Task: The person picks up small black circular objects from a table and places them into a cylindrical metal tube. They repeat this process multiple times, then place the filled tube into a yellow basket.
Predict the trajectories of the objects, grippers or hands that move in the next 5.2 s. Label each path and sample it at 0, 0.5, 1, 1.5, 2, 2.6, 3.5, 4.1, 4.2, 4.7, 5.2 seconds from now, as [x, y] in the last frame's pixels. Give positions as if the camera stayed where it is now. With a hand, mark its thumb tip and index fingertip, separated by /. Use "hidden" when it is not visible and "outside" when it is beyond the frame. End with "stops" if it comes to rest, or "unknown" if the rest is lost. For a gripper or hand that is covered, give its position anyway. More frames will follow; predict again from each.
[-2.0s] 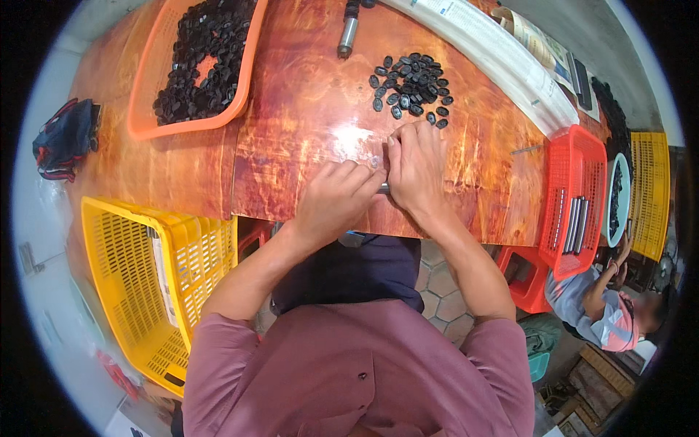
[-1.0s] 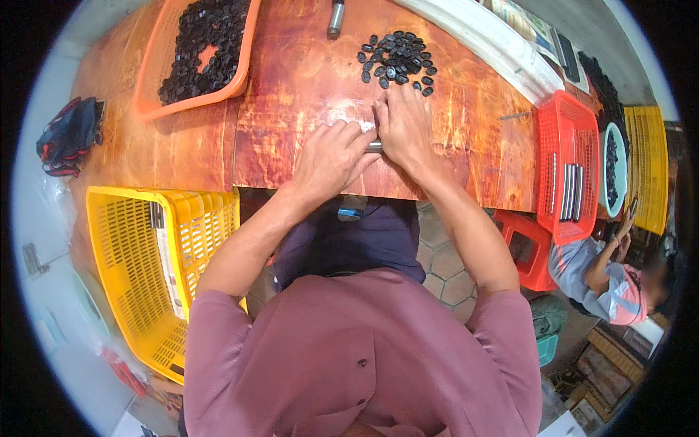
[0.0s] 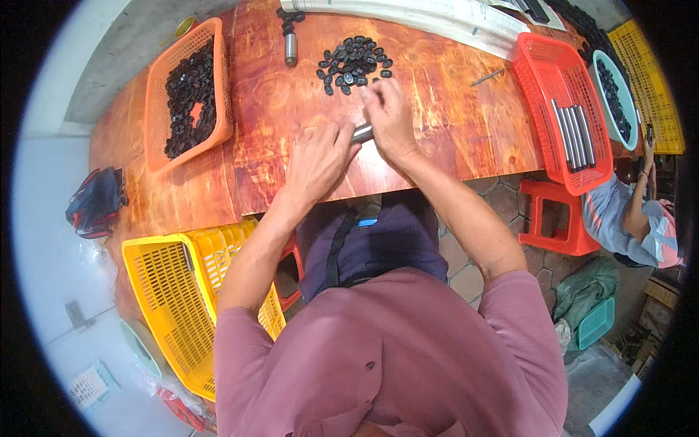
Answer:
gray metal tube: [349, 138] [326, 155] [328, 156] [334, 155] [334, 154] [344, 134] [347, 148] [350, 148] [348, 148] [351, 157] [343, 120]
left hand: [358, 149]/[347, 132] [315, 127]/[339, 131] [322, 127]/[343, 137] [327, 123]/[352, 131] [329, 123]/[353, 132] [355, 144]/[351, 118] [356, 157]/[354, 135] [352, 157]/[349, 140] [351, 158]/[348, 139] [352, 169]/[347, 148] [339, 130]/[339, 116]
right hand: [363, 90]/[370, 97] [368, 91]/[373, 102] [364, 93]/[369, 104] [362, 93]/[367, 104] [362, 94]/[366, 104] [354, 101]/[356, 105] [378, 142]/[374, 131] [346, 107]/[356, 103] [347, 108]/[356, 102] [348, 116]/[356, 111] [389, 78]/[384, 90]

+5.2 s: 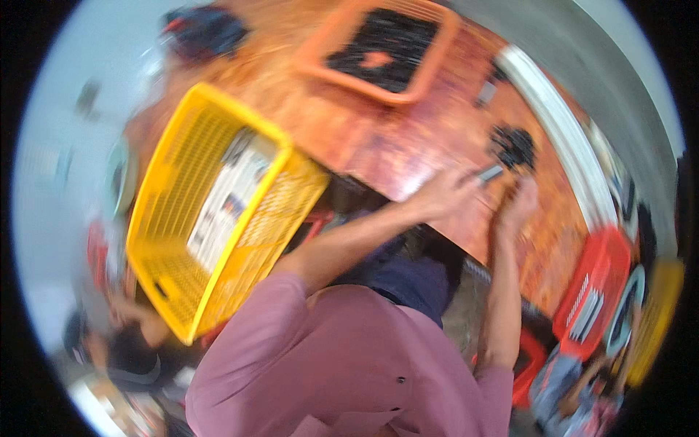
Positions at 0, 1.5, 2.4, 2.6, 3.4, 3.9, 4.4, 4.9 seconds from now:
gray metal tube: [481, 177] [231, 150] [220, 151] [220, 153] [248, 149] stops
gray metal tube: hidden hidden hidden hidden hidden [594, 322] [585, 313] [606, 298]
left hand: [479, 183]/[481, 172] [252, 153]/[259, 153] [256, 144]/[262, 146] [255, 144]/[264, 146] [249, 136]/[253, 141] [188, 85]/[191, 91] [414, 22]/[406, 31] [456, 179]/[452, 185]
right hand: [525, 178]/[513, 181] [519, 174]/[518, 184] [516, 173]/[519, 183] [516, 173]/[520, 183] [495, 179]/[499, 186] [536, 223]/[542, 221] [569, 307]/[568, 305] [602, 307]/[603, 312]

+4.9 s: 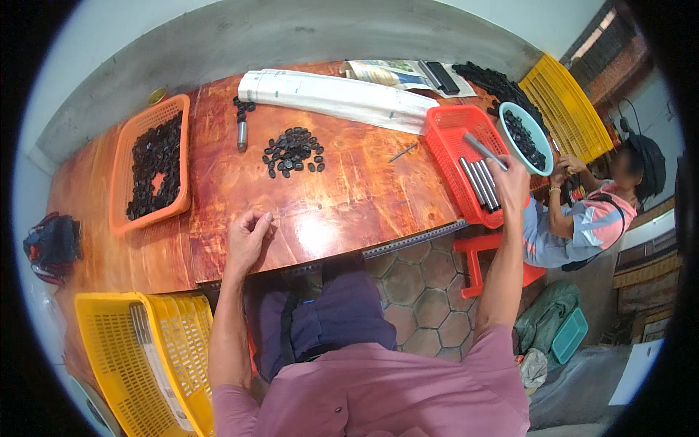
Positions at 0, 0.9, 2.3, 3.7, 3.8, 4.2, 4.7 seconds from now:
gray metal tube: [485, 152] [280, 209] [271, 208] [274, 212] [273, 212] [275, 217] [268, 227]
small black oval button: hidden hidden [298, 165] [323, 189] [315, 188] [283, 197] [278, 206]
left hand: [268, 214]/[271, 221] [285, 206]/[287, 190] [274, 200]/[274, 187] [278, 204]/[283, 189] [279, 204]/[283, 189] [284, 206]/[286, 184] [277, 204]/[286, 200]
right hand: [490, 160]/[498, 160] [293, 230]/[298, 209] [300, 169]/[299, 162] [326, 191]/[329, 181] [320, 194]/[322, 182] [291, 200]/[287, 188] [284, 213]/[283, 202]

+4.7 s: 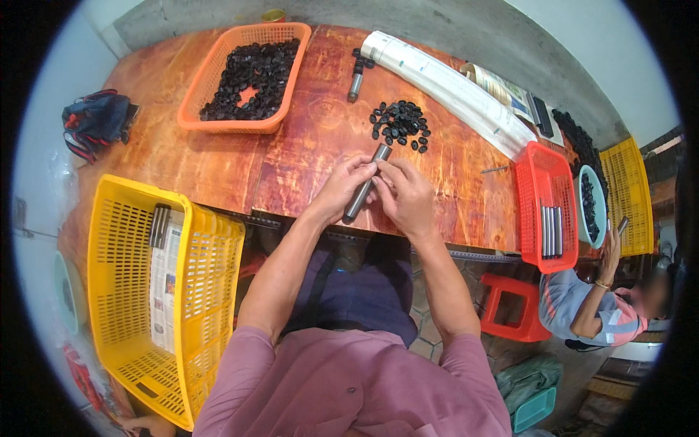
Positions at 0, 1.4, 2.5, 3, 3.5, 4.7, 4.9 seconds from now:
gray metal tube: [366, 184] [383, 205] [370, 184] [371, 185] [369, 187] [357, 181] [370, 192]
left hand: [373, 166]/[381, 166] [392, 204]/[397, 205] [377, 192]/[383, 173] [375, 195]/[380, 176] [379, 191]/[381, 171] [366, 186]/[366, 172] [380, 207]/[374, 185]
right hand: [380, 177]/[384, 167] [411, 181]/[406, 178] [403, 189]/[404, 179] [400, 187]/[403, 182] [390, 149]/[395, 150] [414, 145]/[406, 161] [412, 143]/[407, 161]

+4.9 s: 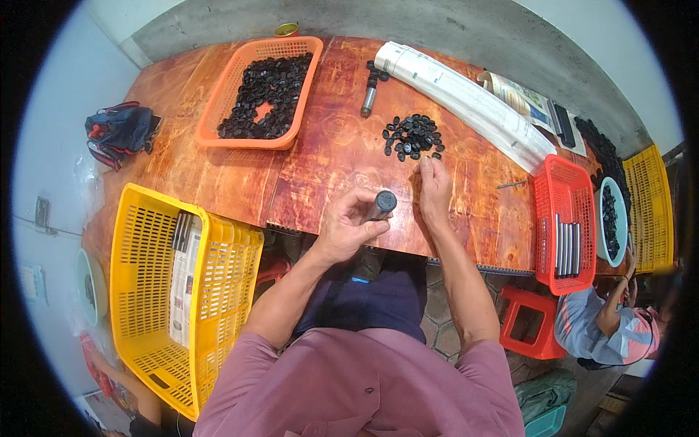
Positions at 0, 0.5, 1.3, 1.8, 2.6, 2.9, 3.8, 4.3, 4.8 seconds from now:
gray metal tube: [380, 208] [342, 152] [181, 278] [204, 281] [172, 233] [171, 232] [178, 230] stops
left hand: [386, 225]/[380, 202] [351, 135]/[323, 94] [180, 266]/[183, 271] [218, 286]/[211, 283] [198, 246]/[189, 241] [193, 241]/[178, 243] [176, 244]/[174, 250] [122, 207]/[113, 201] [237, 89]/[235, 78]
right hand: [424, 158]/[420, 175] [430, 155]/[428, 173] [424, 158]/[431, 172] [427, 158]/[432, 167] [424, 161]/[435, 170] [425, 161]/[435, 169] [417, 168]/[427, 173] [400, 173]/[408, 174] [440, 195]/[444, 192]

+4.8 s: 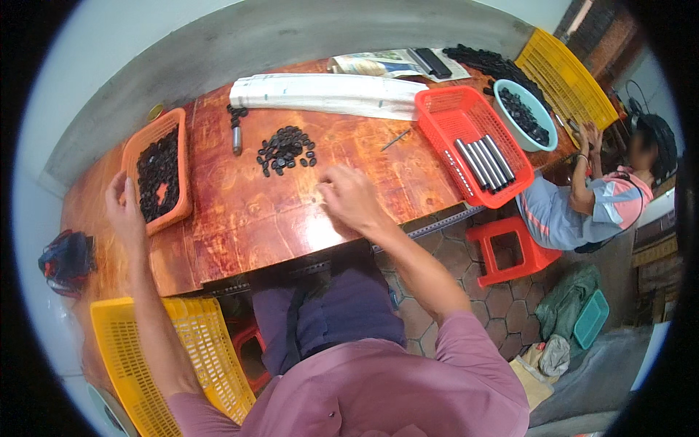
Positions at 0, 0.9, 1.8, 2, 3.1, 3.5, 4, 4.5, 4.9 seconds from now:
gray metal tube: [484, 163] [487, 161] [294, 197] [282, 204] [266, 207] [266, 207] [268, 206] stops
small black oval button: hidden hidden [303, 163] [303, 163] [299, 178] [304, 188] [305, 190] [291, 187] [270, 192]
left hand: [130, 182]/[127, 174] [241, 209]/[244, 208] [289, 198]/[289, 183] [278, 202]/[282, 190] [266, 197]/[273, 187] [267, 197]/[274, 187] [270, 199]/[274, 185] [273, 200]/[277, 184] [275, 199]/[281, 183]
right hand: [326, 185]/[330, 181] [469, 167]/[470, 162] [298, 202]/[301, 189] [287, 212]/[290, 196] [308, 180]/[311, 175] [312, 187]/[313, 180] [313, 192]/[315, 181] [302, 191]/[302, 180] [284, 195]/[281, 182]

